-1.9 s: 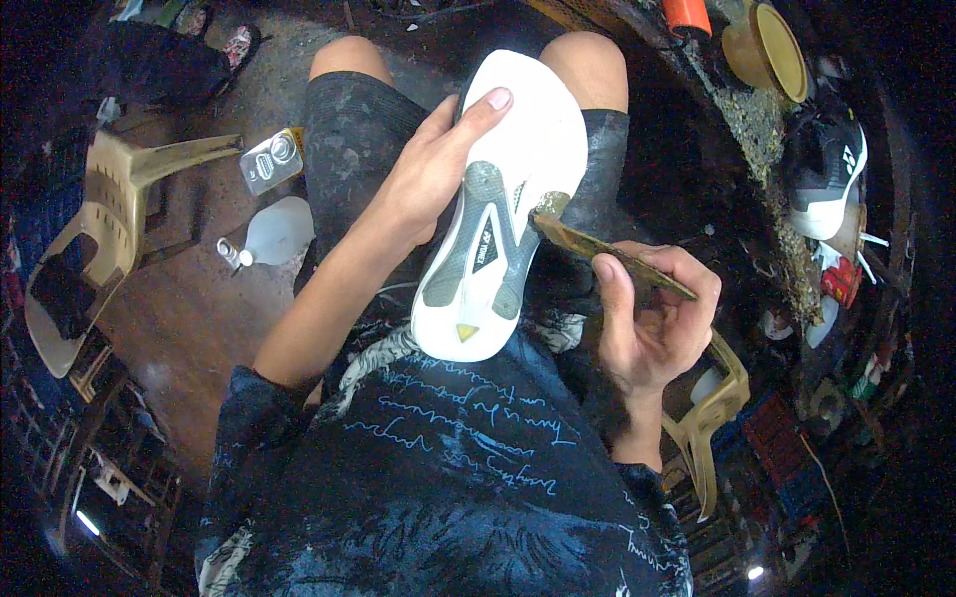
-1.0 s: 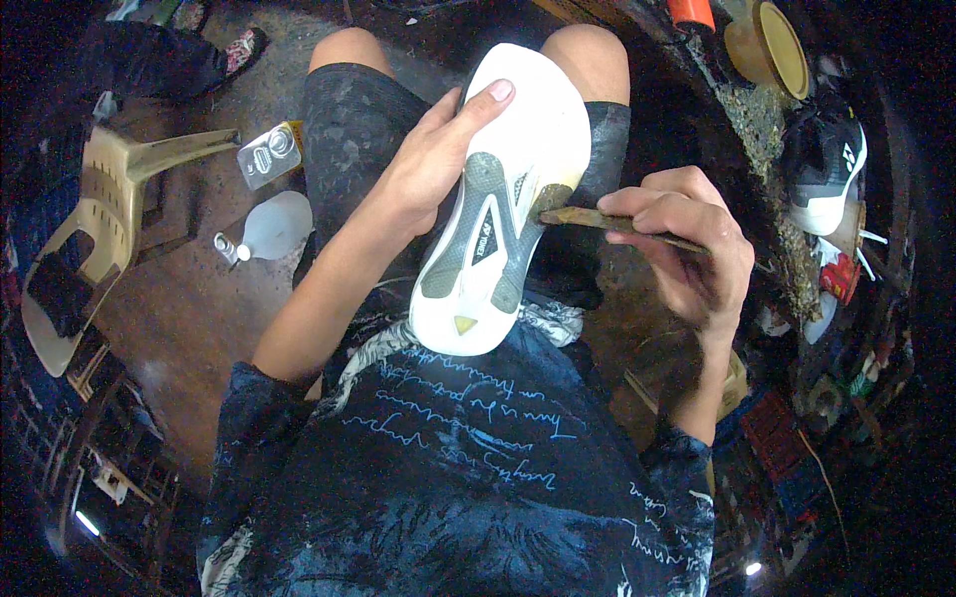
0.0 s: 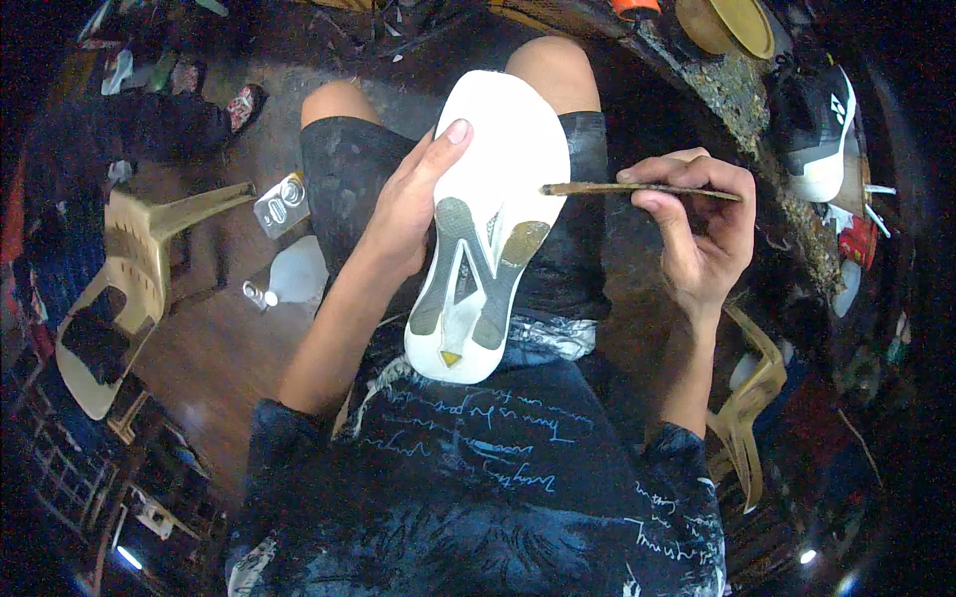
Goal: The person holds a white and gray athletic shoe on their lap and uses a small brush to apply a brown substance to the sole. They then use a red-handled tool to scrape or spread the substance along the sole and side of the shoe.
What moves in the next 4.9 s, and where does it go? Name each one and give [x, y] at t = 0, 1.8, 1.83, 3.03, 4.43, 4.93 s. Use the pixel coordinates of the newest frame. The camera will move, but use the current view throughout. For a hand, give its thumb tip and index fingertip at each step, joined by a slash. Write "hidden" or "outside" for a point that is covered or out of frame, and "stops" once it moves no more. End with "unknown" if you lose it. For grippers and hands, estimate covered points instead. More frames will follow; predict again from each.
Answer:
white-soled athletic shoe: [490, 224] [493, 222] [494, 222] [483, 207] [497, 200] [500, 208]
flat wooden glue brush: [639, 190] [617, 210] [623, 201] [889, 236] [847, 240] [647, 147]
left hand: [457, 120]/[484, 130] [469, 126]/[484, 125] [470, 126]/[484, 123] [456, 139]/[471, 107] [513, 175]/[501, 98] [519, 189]/[506, 109]
right hand: [632, 190]/[675, 172] [610, 211]/[656, 190] [613, 203]/[659, 181] [903, 250]/[902, 256] [859, 255]/[851, 241] [680, 135]/[685, 128]

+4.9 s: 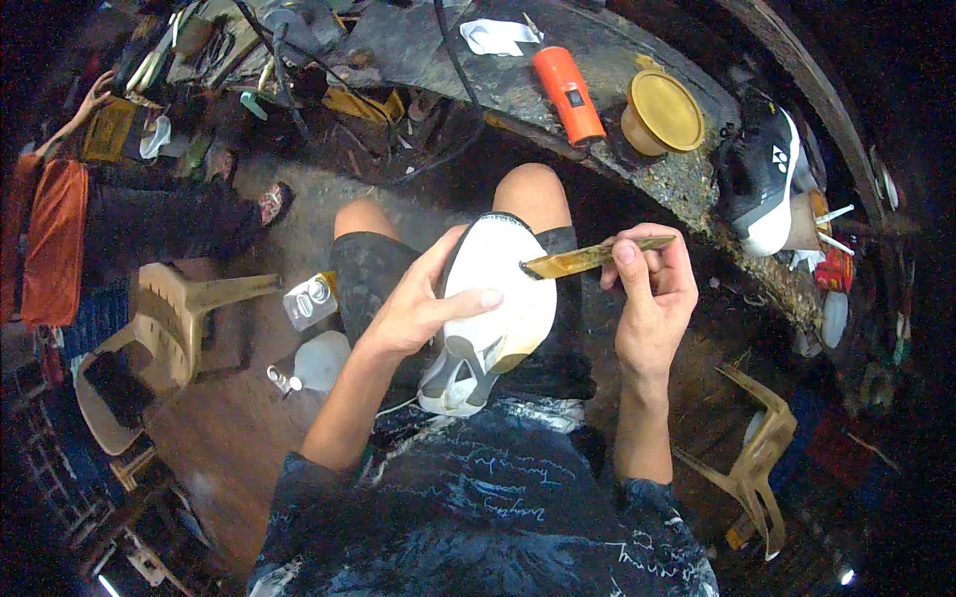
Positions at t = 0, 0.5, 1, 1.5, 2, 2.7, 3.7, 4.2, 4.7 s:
white-soled athletic shoe: [490, 313] [497, 315] [474, 310] [463, 279] [444, 292] [491, 296] [524, 325] [524, 327] [507, 282]
flat wooden glue brush: [595, 255] [586, 227] [635, 248] [615, 232] [544, 297] [573, 323] [619, 334] [600, 329] [562, 305]
left hand: [501, 299]/[493, 234] [513, 316]/[504, 239] [466, 301]/[462, 230] [421, 260]/[388, 210] [458, 325]/[432, 255] [530, 339]/[456, 255] [565, 358]/[496, 276] [567, 354]/[500, 268] [548, 323]/[474, 227]
right hand: [619, 241]/[625, 233] [591, 223]/[606, 207] [658, 241]/[670, 225] [643, 221]/[658, 214] [557, 306]/[593, 298] [589, 340]/[637, 338] [633, 323]/[698, 304] [608, 320]/[670, 287] [585, 352]/[649, 317]

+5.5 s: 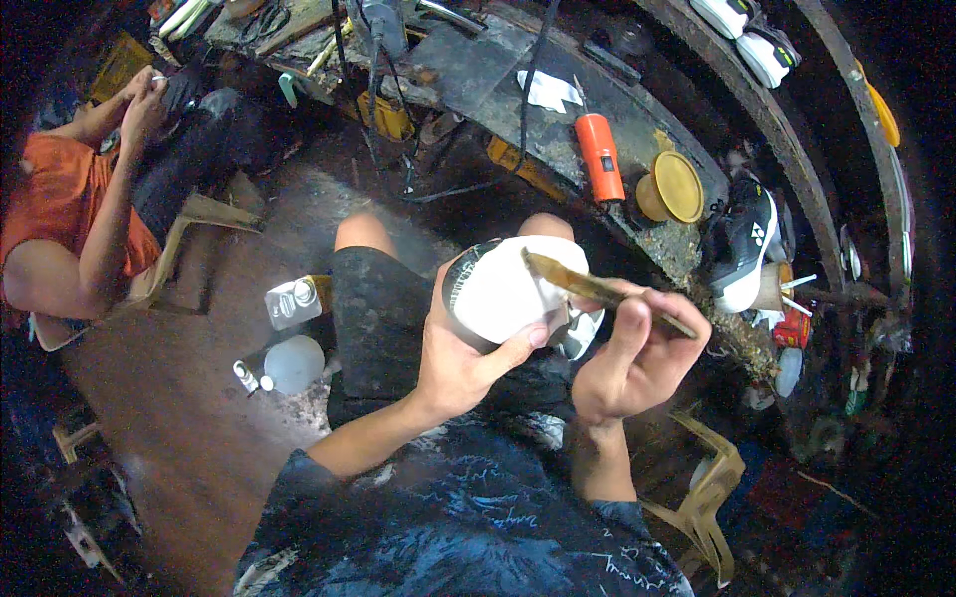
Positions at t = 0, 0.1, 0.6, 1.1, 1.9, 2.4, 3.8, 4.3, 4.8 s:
white-soled athletic shoe: [520, 293] [518, 296] [500, 277] [479, 261] [479, 261] [478, 265] [477, 278] stops
flat wooden glue brush: [605, 291] [624, 291] [653, 271] [562, 267] [562, 275] [564, 281] [595, 296] [614, 280] [610, 266]
left hand: [541, 335]/[494, 257] [538, 338]/[491, 262] [486, 305]/[460, 241] [468, 285]/[445, 225] [470, 287]/[450, 227] [470, 289]/[446, 227] [443, 301]/[423, 233] [442, 301]/[426, 232] [432, 289]/[417, 227]
right hand: [622, 310]/[657, 298] [631, 305]/[669, 292] [676, 277]/[690, 267] [567, 269]/[597, 258] [554, 278]/[590, 270] [556, 283]/[598, 276] [596, 295]/[630, 288] [616, 285]/[649, 281] [621, 273]/[648, 265]

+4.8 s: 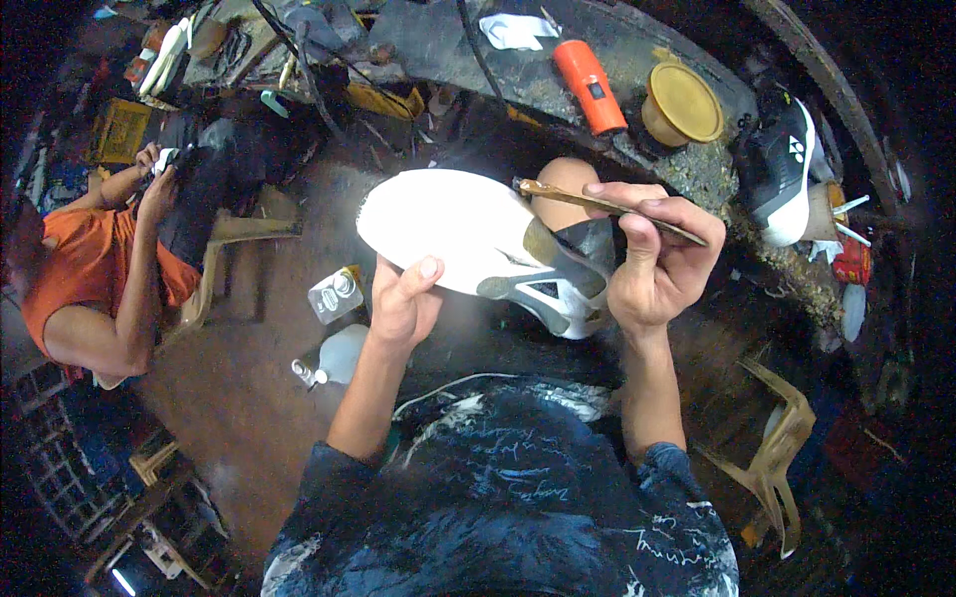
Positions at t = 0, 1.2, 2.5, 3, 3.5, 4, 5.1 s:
white-soled athletic shoe: [481, 245] [446, 260] [451, 242] [452, 265] [476, 304] stops
flat wooden glue brush: [609, 206] [834, 196] hidden hidden hidden hidden hidden
left hand: [428, 264]/[415, 203] [383, 208]/[408, 190] [384, 206]/[407, 191] [406, 230]/[430, 224] [436, 243]/[455, 235] [439, 245]/[454, 238] [446, 248]/[458, 240]
right hand: [625, 213]/[656, 198] [835, 196]/[846, 198] [488, 338]/[504, 253] [473, 326]/[478, 267] [526, 349]/[525, 302] [508, 362]/[515, 317] [506, 345]/[509, 299]

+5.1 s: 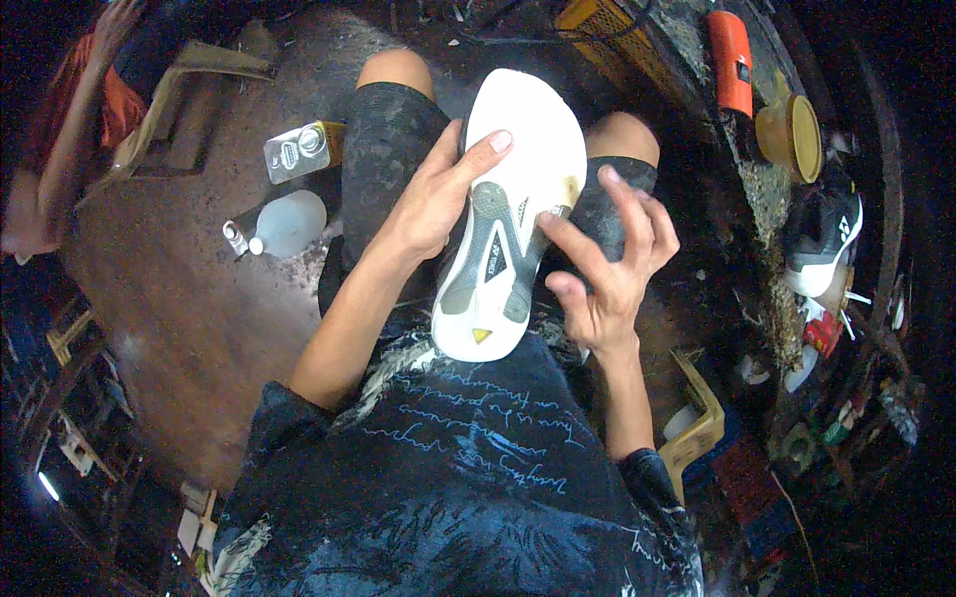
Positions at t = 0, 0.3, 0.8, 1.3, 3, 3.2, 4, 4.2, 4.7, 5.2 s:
left hand: [502, 130]/[495, 127] [506, 130]/[502, 127] [507, 133]/[504, 127] [508, 135]/[507, 128] [526, 166]/[515, 131] [535, 198]/[506, 129] [484, 145]/[484, 128] [460, 133]/[475, 125] [435, 128]/[482, 121] [424, 123]/[466, 116]
right hand: [546, 277]/[552, 219] [560, 282]/[561, 225] [571, 276]/[572, 217] [560, 264]/[562, 201] [578, 309]/[580, 241] [617, 298]/[606, 223] [649, 222]/[659, 209] [607, 235]/[637, 215] [610, 244]/[635, 234] [609, 241]/[649, 231]

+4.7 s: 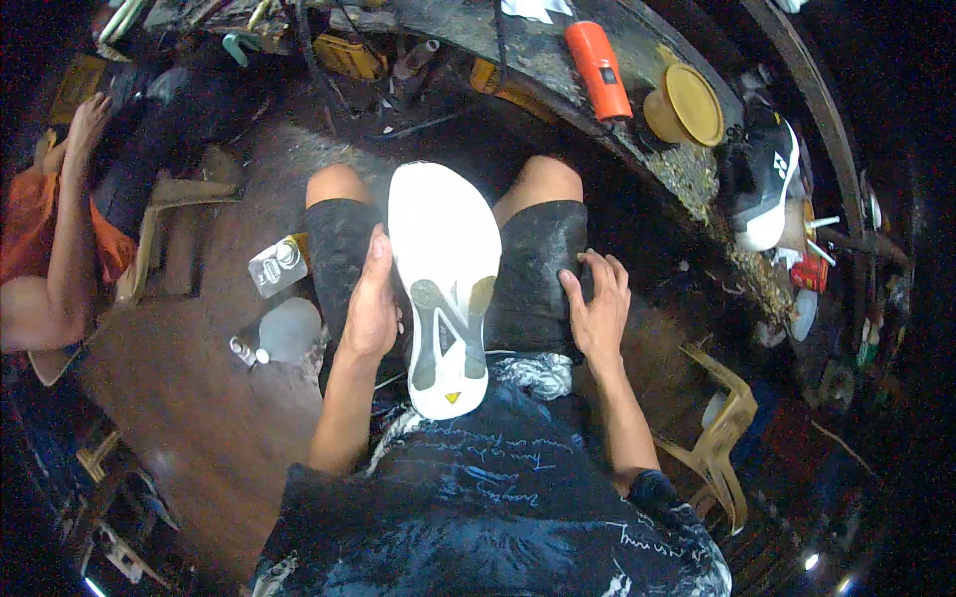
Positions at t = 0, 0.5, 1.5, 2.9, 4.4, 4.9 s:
left hand: [368, 236]/[409, 213] [361, 232]/[397, 212] [369, 227]/[396, 211] [441, 274]/[412, 212] [395, 241]/[407, 210] [397, 240]/[409, 208]
right hand: [563, 277]/[585, 258] [561, 274]/[597, 250] [570, 281]/[584, 250] [582, 280]/[588, 266] [529, 263]/[499, 243] [532, 263]/[508, 253]

